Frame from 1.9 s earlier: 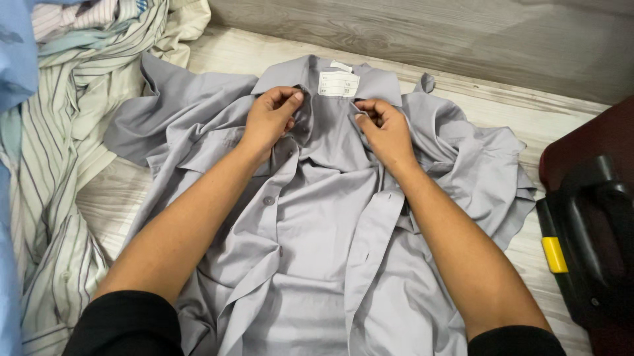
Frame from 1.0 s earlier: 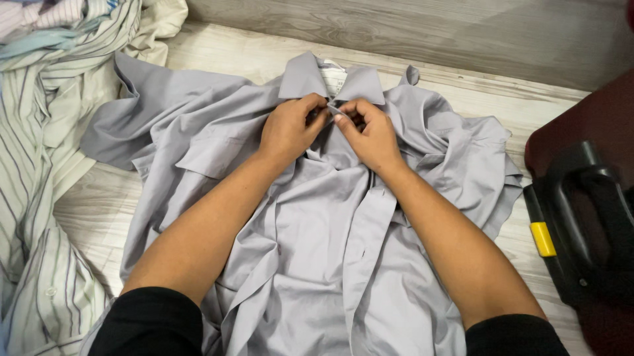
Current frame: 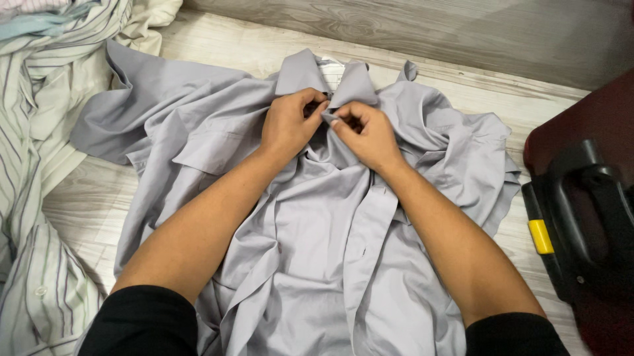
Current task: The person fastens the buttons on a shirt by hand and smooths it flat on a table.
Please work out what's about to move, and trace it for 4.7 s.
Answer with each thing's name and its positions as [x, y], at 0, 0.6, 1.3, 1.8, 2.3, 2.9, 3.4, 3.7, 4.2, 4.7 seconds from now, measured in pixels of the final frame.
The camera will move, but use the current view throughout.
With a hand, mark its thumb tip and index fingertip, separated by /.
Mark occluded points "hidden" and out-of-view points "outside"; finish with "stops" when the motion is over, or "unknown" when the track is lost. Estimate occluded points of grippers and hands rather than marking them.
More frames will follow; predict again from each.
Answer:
left hand: [327, 105]/[323, 98] [330, 113]/[326, 108] [330, 113]/[326, 109] [330, 113]/[326, 110] [325, 111]/[323, 106] [326, 113]/[325, 108] [333, 118]/[330, 109] [327, 114]/[327, 108] [329, 113]/[331, 105] [320, 109]/[324, 84]
right hand: [339, 118]/[338, 116] [343, 107]/[341, 107] [345, 107]/[342, 109] [347, 106]/[342, 107] [339, 114]/[336, 103] [337, 112]/[337, 103] [336, 115]/[343, 105] [338, 112]/[346, 104] [345, 108]/[350, 102] [351, 107]/[346, 83]

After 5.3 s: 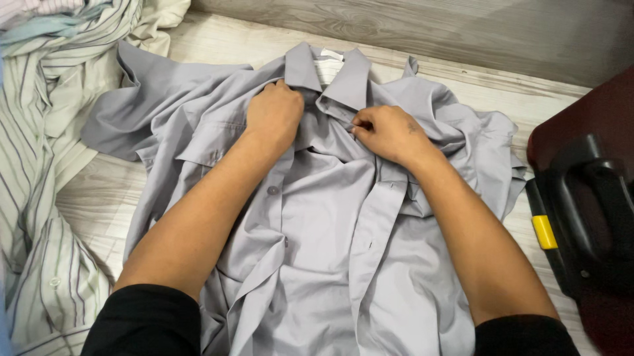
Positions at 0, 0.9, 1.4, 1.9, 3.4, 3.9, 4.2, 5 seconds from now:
gray button-up shirt: [325, 198] [327, 197] [325, 198] [325, 198] [326, 199] [324, 198] [325, 197] [330, 180]
left hand: [286, 111]/[289, 104] [330, 126]/[328, 115] [333, 125]/[328, 103] [332, 119]/[327, 98] [321, 111]/[317, 96] [325, 122]/[323, 100] [324, 121]/[322, 96] [328, 79]/[330, 67]
right hand: [351, 135]/[353, 126] [339, 119]/[341, 114] [342, 117]/[345, 111] [342, 121]/[341, 111] [335, 137]/[329, 120] [337, 128]/[334, 106] [336, 129]/[331, 114] [372, 93]/[371, 90]

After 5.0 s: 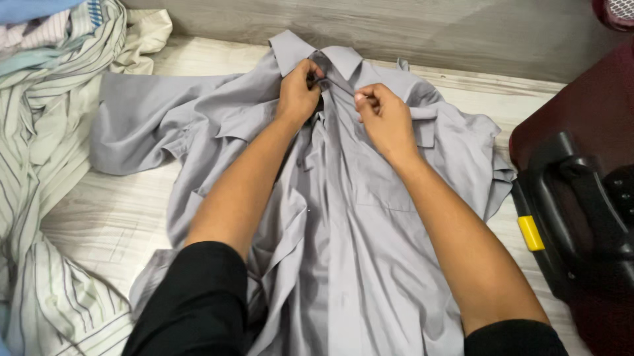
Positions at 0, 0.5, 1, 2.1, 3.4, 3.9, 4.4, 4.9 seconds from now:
gray button-up shirt: [322, 188] [332, 186] [337, 195] [334, 203] stops
left hand: [316, 88]/[317, 76] [329, 91]/[333, 68] [315, 177]/[319, 165] [322, 138]/[324, 133] [323, 149]/[318, 142] [327, 136]/[323, 136] [325, 134]/[324, 132] [326, 136]/[325, 128]
right hand: [357, 100]/[357, 97] [347, 127]/[355, 112] [353, 122]/[363, 106] [356, 204]/[370, 194] [344, 142]/[348, 132] [344, 127]/[343, 132] [336, 139]/[334, 132] [338, 136]/[335, 133]

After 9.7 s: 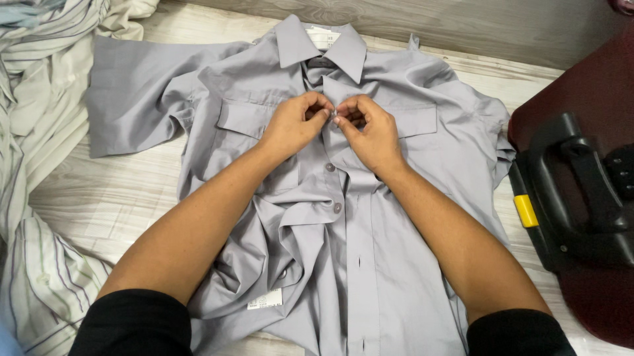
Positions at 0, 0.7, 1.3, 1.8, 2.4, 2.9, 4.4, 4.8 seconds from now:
left hand: [327, 112]/[327, 111] [334, 115]/[318, 114] [332, 122]/[321, 114] [332, 116]/[321, 114] [324, 129]/[317, 89] [330, 133]/[320, 130] [342, 130]/[338, 130] [342, 127]/[342, 128]
right hand: [338, 119]/[342, 110] [341, 118]/[341, 101] [342, 120]/[340, 100] [340, 156]/[342, 128] [360, 112]/[361, 97] [349, 144]/[348, 126] [354, 129]/[351, 126] [354, 130]/[350, 125]

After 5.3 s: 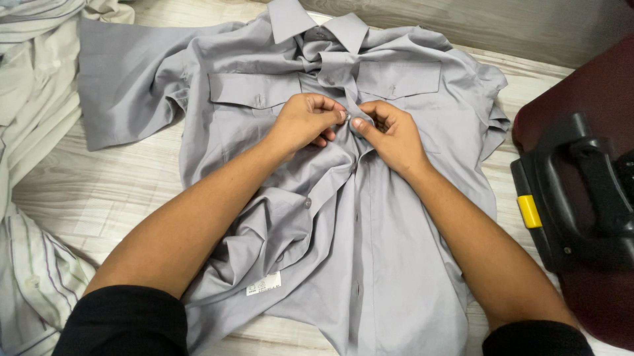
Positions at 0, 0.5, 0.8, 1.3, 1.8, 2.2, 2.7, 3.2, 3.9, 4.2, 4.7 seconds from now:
left hand: [343, 116]/[344, 117] [341, 115]/[344, 115] [336, 109]/[338, 110] [339, 101]/[337, 113] [334, 100]/[330, 112] [340, 107]/[338, 113] [339, 114]/[335, 105] [340, 117]/[338, 101] [338, 116]/[333, 100] [316, 105]/[326, 90] [324, 105]/[328, 87]
right hand: [357, 123]/[355, 112] [355, 124]/[351, 114] [351, 133]/[346, 109] [333, 146]/[340, 112] [332, 147]/[331, 126] [354, 121]/[356, 102] [347, 128]/[349, 111] [348, 127]/[352, 113] [355, 115]/[352, 100] [360, 115]/[356, 106] [330, 152]/[344, 137]

